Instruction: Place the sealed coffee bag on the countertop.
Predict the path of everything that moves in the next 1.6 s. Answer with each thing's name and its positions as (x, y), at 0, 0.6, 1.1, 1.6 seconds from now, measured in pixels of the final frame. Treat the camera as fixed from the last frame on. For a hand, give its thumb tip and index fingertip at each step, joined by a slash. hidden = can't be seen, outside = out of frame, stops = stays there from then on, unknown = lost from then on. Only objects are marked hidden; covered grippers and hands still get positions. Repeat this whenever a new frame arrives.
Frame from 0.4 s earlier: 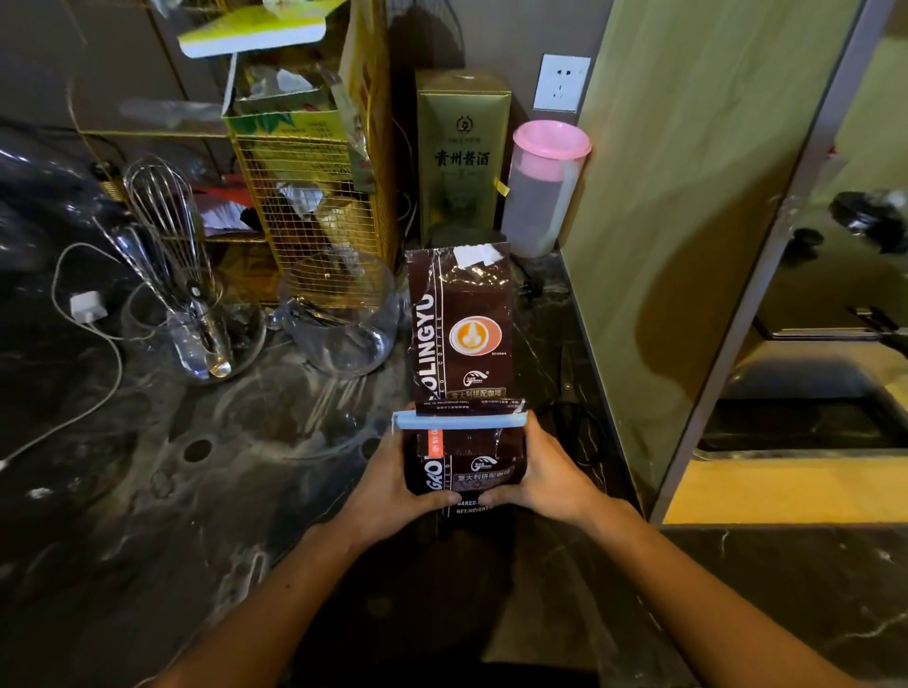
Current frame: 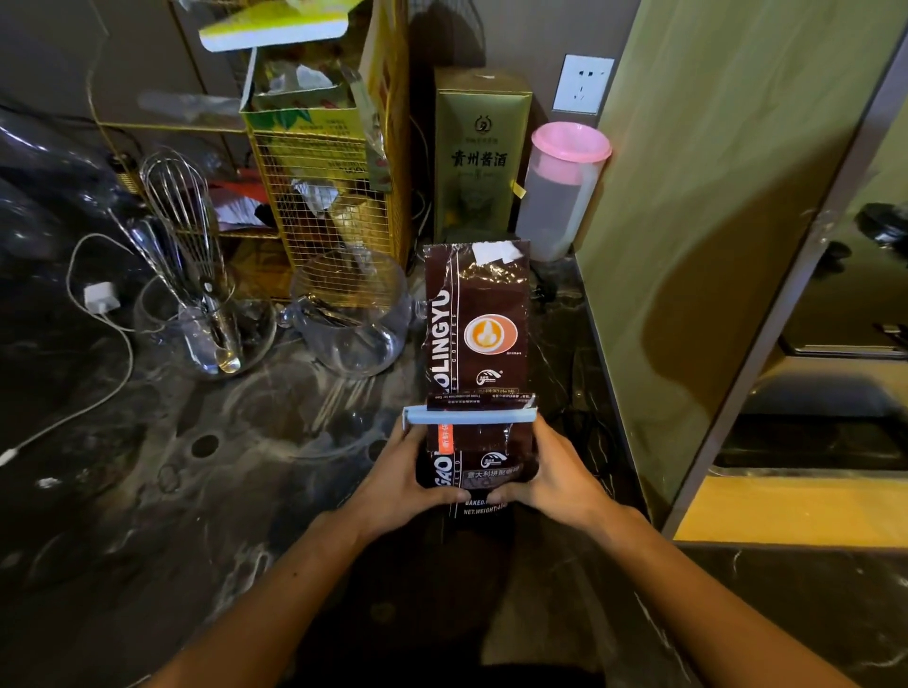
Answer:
brown coffee bag with blue sealing clip: (477, 377) (480, 301) stops
left hand: (471, 492)/(449, 408) (471, 397)/(451, 332) (473, 398)/(454, 345) (459, 417)/(430, 362)
right hand: (481, 494)/(500, 401) (478, 403)/(504, 329) (483, 405)/(505, 335) (494, 400)/(528, 349)

